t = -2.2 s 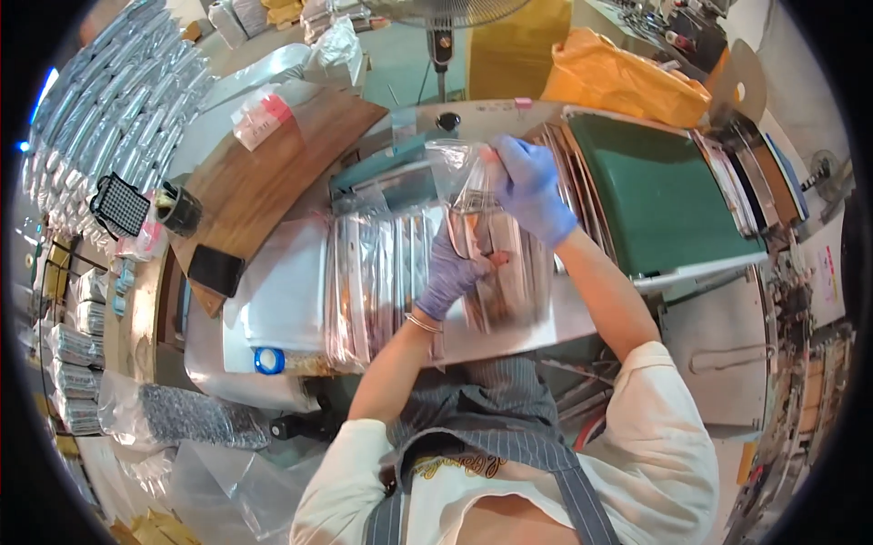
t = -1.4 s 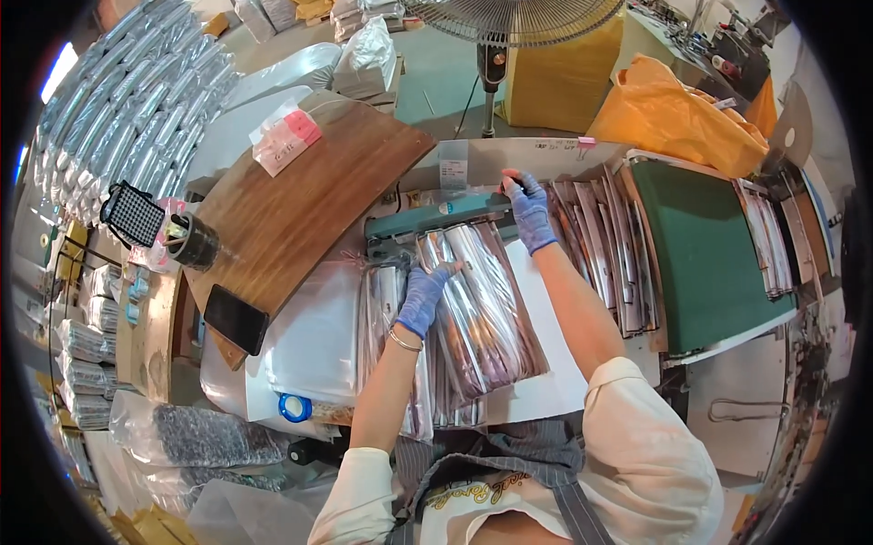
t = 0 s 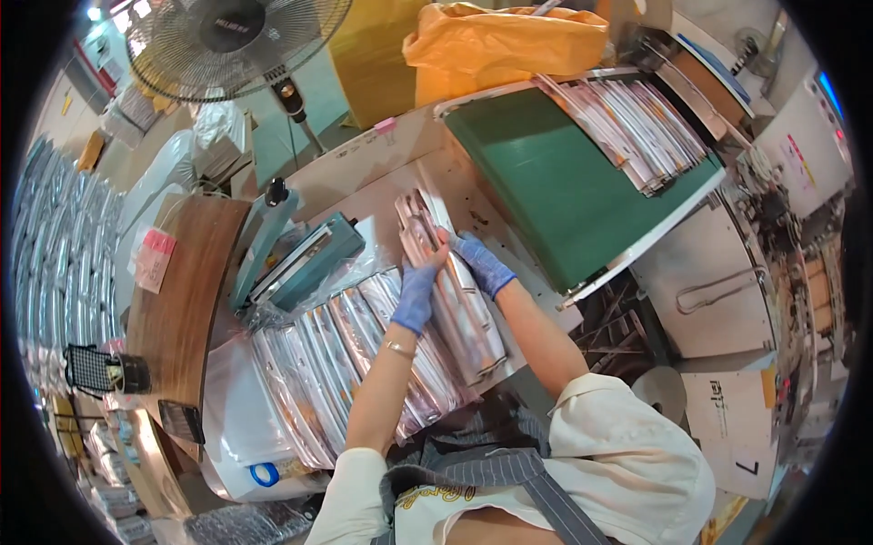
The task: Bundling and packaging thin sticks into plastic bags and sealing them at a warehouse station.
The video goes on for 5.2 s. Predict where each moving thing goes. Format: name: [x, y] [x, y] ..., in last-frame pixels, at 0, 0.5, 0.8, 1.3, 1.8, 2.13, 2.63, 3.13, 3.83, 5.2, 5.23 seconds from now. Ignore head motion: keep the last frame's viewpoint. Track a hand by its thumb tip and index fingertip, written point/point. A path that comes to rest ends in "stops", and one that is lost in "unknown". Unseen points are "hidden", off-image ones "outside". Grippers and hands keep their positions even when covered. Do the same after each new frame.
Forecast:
bundle of paper-wrapped sticks: [450, 283] [485, 257] [447, 323] [337, 515] [323, 506] [345, 488] [370, 501] [508, 482] [465, 372] [384, 378] [397, 383]
small clear plastic bag: hidden hidden hidden [249, 418] [256, 405] [265, 393] [296, 406] [518, 426] [474, 305] [400, 342] [411, 351]
left hand: [454, 250]/[438, 238] [453, 327]/[453, 231] [487, 349]/[456, 257] [284, 412]/[286, 412] [293, 399]/[301, 406] [294, 420]/[282, 409] [348, 439]/[325, 424] [463, 441]/[480, 418] [502, 327]/[481, 288] [369, 326]/[351, 310] [399, 330]/[364, 313]
right hand: [449, 234]/[458, 233] [489, 312]/[502, 201] [466, 334]/[468, 235] [330, 407]/[327, 410] [302, 414]/[310, 413] [318, 399]/[325, 397] [324, 397]/[320, 391] [558, 431]/[550, 419] [478, 272]/[489, 257] [437, 313]/[445, 295] [455, 331]/[457, 318]

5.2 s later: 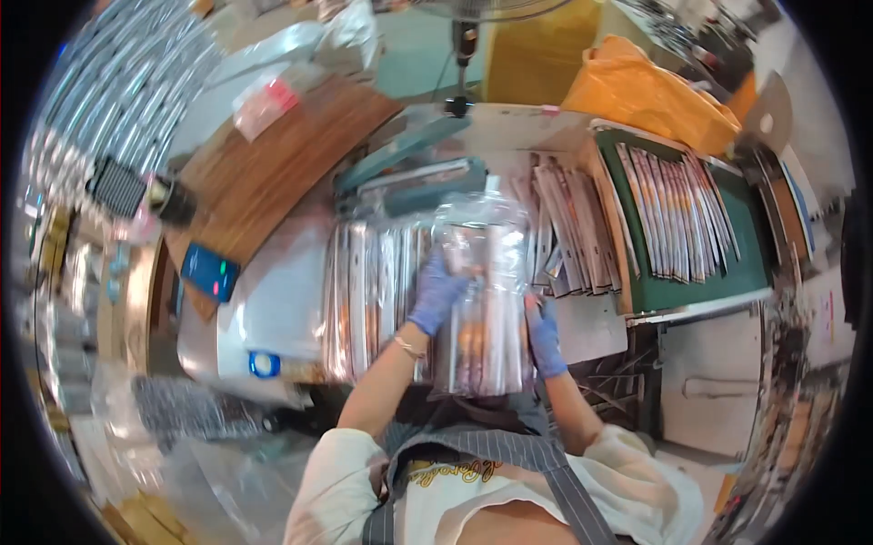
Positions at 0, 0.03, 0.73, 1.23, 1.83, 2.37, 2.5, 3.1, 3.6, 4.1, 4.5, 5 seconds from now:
black smartphone: [210, 271] [210, 271] [210, 271] [210, 271] [210, 271] [220, 251] [244, 286] [402, 319] [470, 436] [532, 524] stops
large translucent plastic sack: [229, 490] [229, 490] [245, 521] [267, 522] [255, 499] stops
bundle of paper-wrapped sticks: [483, 311] [488, 319] [196, 380] [276, 470] hidden hidden hidden hidden hidden hidden hidden hidden
small clear plastic bag: [483, 293] [487, 305] [184, 375] [268, 469] hidden hidden hidden hidden hidden hidden hidden hidden
bundle of paper-wrapped sticks: hidden hidden hidden hidden hidden [569, 235] [569, 235] [569, 235] [569, 235] [575, 224] [546, 236] [558, 249]
left hand: [469, 265]/[451, 245] [492, 281]/[460, 254] [190, 445]/[173, 432] [217, 525]/[194, 500] [195, 521]/[182, 514] [291, 460]/[289, 431] [251, 372]/[268, 337] [337, 324]/[396, 292] [411, 363]/[448, 268] [548, 229]/[525, 217] [569, 199]/[518, 192] [537, 317]/[512, 194]
right hand: [528, 283]/[539, 272] [533, 306]/[536, 296] [281, 436]/[259, 378] [301, 479]/[286, 462] [310, 534]/[313, 527] [237, 277]/[252, 244] [261, 326]/[272, 282] [423, 333]/[424, 325] outside/[452, 544] [587, 209]/[619, 193] [570, 193]/[568, 198] [544, 309]/[543, 268]

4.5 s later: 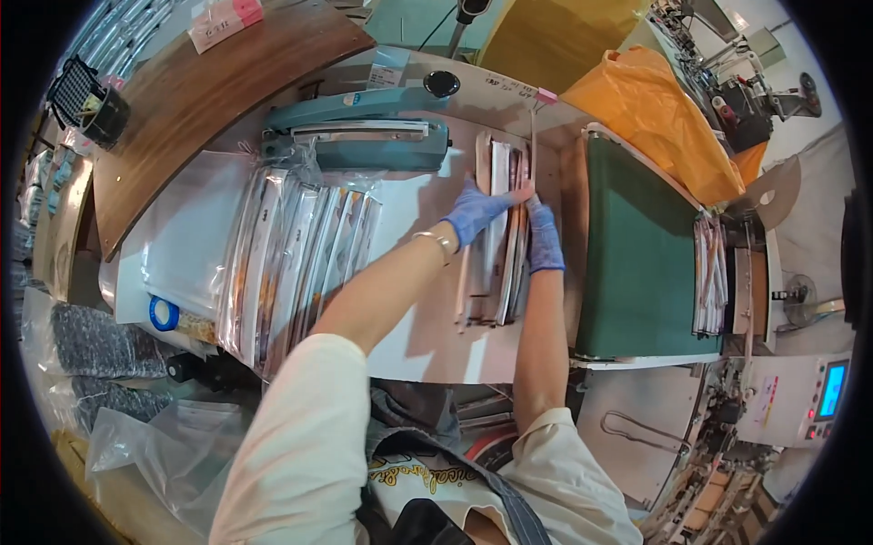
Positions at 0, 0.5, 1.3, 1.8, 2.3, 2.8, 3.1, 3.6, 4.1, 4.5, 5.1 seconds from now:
teal heat sealer with lever: [359, 134] [359, 134] [359, 134] [359, 134] [359, 134] [359, 134] [359, 134] [359, 134] [359, 134] [340, 121] [364, 131]
bundle of paper-wrapped sticks: [496, 232] [505, 266] [354, 400] [330, 392] [361, 389] [360, 408] [397, 404] [417, 360] [464, 325] [415, 257] [368, 248]
small clear plastic bag: hidden hidden [195, 235] [267, 237] [263, 265] [294, 273] [395, 384] [432, 342] [478, 302] [417, 239] [370, 233]
left hand: [535, 199]/[477, 173] [455, 348]/[460, 181] [245, 263]/[244, 260] [296, 283]/[293, 282] [258, 305]/[239, 276] [321, 358]/[345, 341] [365, 457]/[406, 463] [383, 210]/[384, 199] [460, 338]/[443, 247] [426, 202]/[415, 191] [382, 191]/[355, 141]
right hand: [538, 192]/[533, 195] [470, 329]/[481, 280] [355, 313]/[347, 307] [303, 296]/[305, 296] [362, 301]/[356, 302] [354, 322]/[340, 301] [456, 438]/[431, 419] [560, 369]/[583, 371] [500, 287]/[513, 261] [448, 39]/[448, 43] [464, 105]/[465, 97]

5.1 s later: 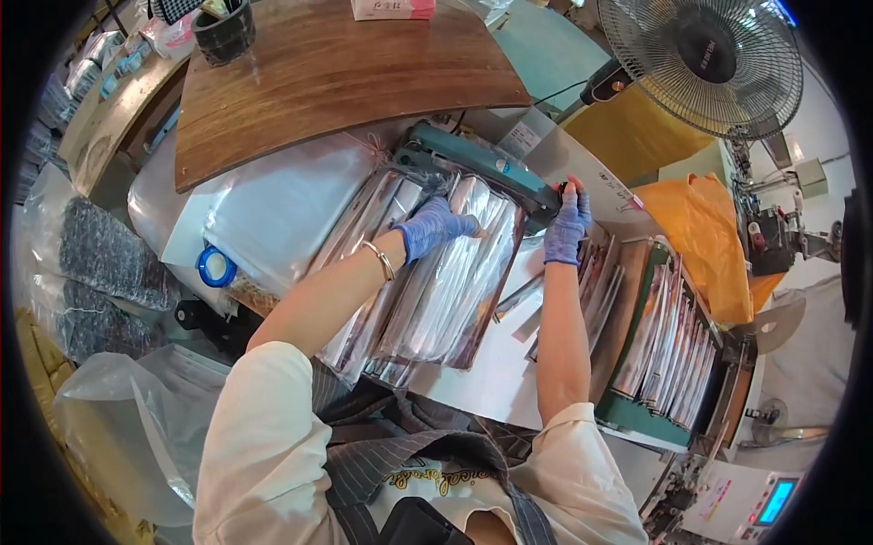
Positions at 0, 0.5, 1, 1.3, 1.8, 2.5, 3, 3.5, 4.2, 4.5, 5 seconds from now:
large translucent plastic sack: [136, 422] [136, 422] [136, 422] [153, 444] [160, 460] [125, 437] stops
bundle of paper-wrapped sticks: [453, 279] [392, 294] [451, 385] hidden hidden hidden hidden hidden hidden hidden hidden
small clear plastic bag: [457, 266] [397, 272] [455, 372] hidden hidden hidden hidden hidden hidden hidden hidden
bundle of paper-wrapped sticks: [589, 293] [589, 293] [589, 293] [589, 293] [589, 293] [589, 293] [589, 293] [579, 316] [585, 413] [586, 429] [455, 453]
left hand: [485, 235]/[465, 175] [361, 224]/[391, 218] [425, 461]/[374, 377] [90, 436]/[73, 414] [93, 431]/[80, 406] [276, 496]/[262, 483] [503, 298]/[506, 258] [588, 294]/[544, 250] [513, 449]/[562, 398] [531, 474]/[608, 342] [487, 421]/[504, 392]
right hand: [569, 182]/[570, 174] [425, 335]/[458, 302] [480, 435]/[488, 388] unknown

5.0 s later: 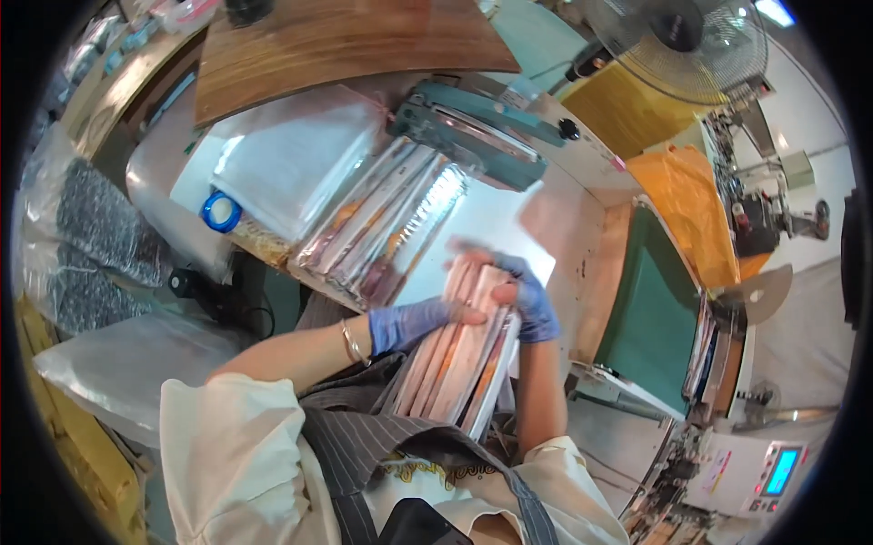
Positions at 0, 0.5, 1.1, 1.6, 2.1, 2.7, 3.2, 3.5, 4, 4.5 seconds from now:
teal heat sealer with lever: [475, 134] [475, 134] [475, 134] [475, 134] [475, 134] [475, 134] [475, 134] [462, 119] [469, 136] [479, 135]
bundle of paper-wrapped sticks: [457, 347] [393, 330] [397, 337] [397, 363] [450, 373] [576, 294] [504, 261] [467, 219] [436, 219] [385, 244]
small clear plastic bag: hidden [298, 162] [354, 198] [383, 229] [468, 323] [571, 279] [511, 255] [469, 217] [440, 215] [392, 233]
left hand: [485, 318]/[499, 305] [304, 170]/[297, 167] [369, 258]/[361, 242] [369, 307]/[410, 283] [417, 388]/[459, 410] [611, 202]/[600, 198] [535, 259]/[527, 228] [480, 180]/[472, 171] [462, 189]/[454, 176] [385, 232]/[346, 185]
right hand: [504, 289]/[478, 253] [428, 263]/[409, 260] [419, 254]/[407, 255] [417, 259]/[412, 236] [483, 413]/[461, 403] [655, 313]/[677, 309] [596, 131]/[598, 136] [571, 102]/[564, 101] [560, 142]/[556, 139] [396, 271]/[394, 255]

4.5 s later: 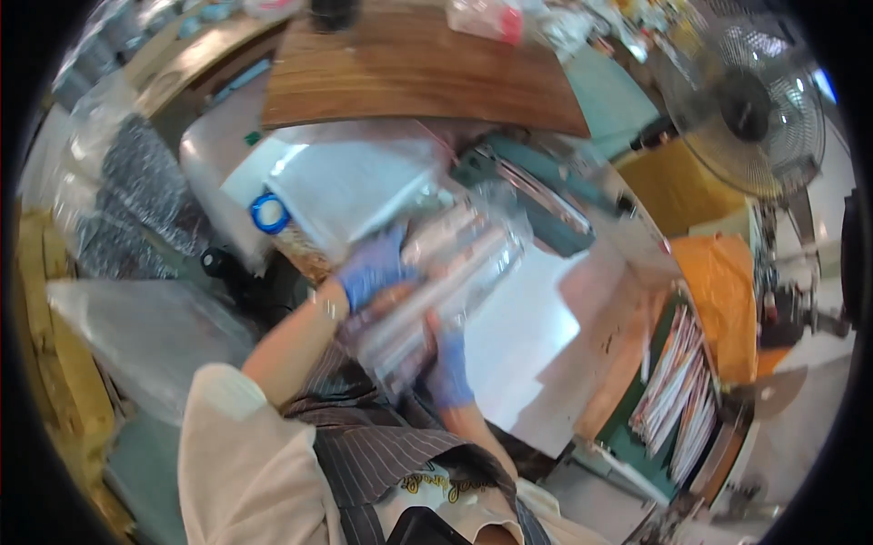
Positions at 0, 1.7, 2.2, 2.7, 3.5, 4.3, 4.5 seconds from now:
black smartphone: [423, 529] [423, 529] [262, 447] [472, 100] [447, 88] stops
large translucent plastic sack: [143, 341] [133, 340] [146, 333] [147, 286] stops
bundle of paper-wrapped sticks: [430, 289] [158, 359] hidden hidden hidden hidden hidden
small clear plastic bag: [439, 278] [154, 356] hidden hidden hidden hidden hidden
left hand: [432, 275]/[404, 216] [69, 309]/[73, 300] [83, 327]/[61, 328] [141, 305]/[154, 297] [581, 327]/[585, 289] [607, 378]/[603, 360] [589, 479]/[601, 465]
right hand: [435, 319]/[435, 299] [157, 367]/[164, 342] [282, 429]/[278, 434] [458, 118]/[470, 126] [683, 389]/[687, 390] [604, 346]/[602, 341] [598, 423]/[600, 418]

